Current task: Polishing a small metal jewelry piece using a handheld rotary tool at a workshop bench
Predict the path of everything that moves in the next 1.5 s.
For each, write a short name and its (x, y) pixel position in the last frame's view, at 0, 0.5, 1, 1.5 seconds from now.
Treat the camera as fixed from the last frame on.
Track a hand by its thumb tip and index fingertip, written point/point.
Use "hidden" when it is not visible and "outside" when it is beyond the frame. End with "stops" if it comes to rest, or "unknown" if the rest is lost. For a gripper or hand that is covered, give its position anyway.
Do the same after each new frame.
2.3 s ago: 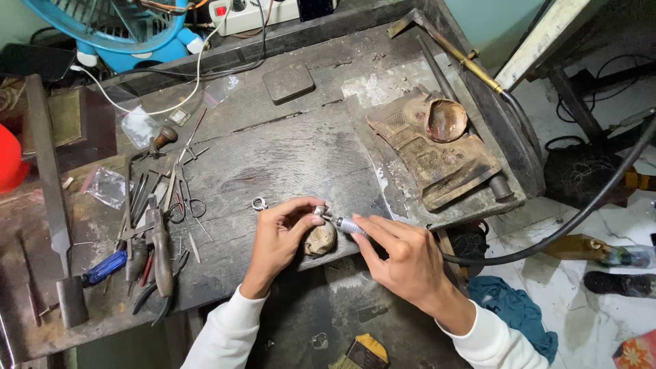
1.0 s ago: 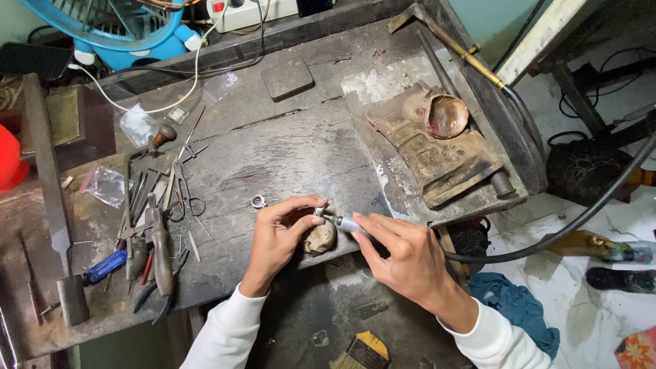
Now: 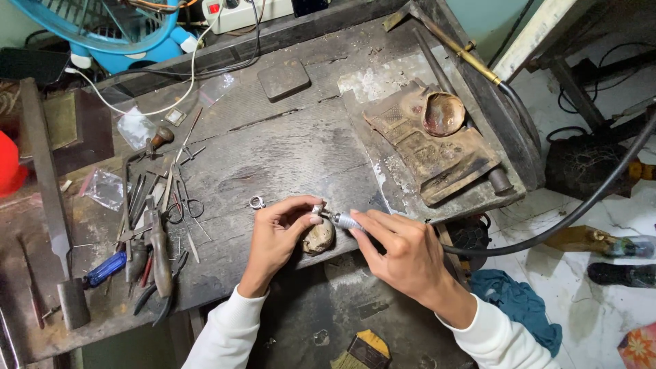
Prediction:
rotary tool handpiece with black cable: (355, 223) (365, 211) (365, 214) (356, 219)
right hand: (353, 228)/(350, 218) (365, 217)/(360, 198) (362, 221)/(358, 205) (350, 224)/(346, 209)

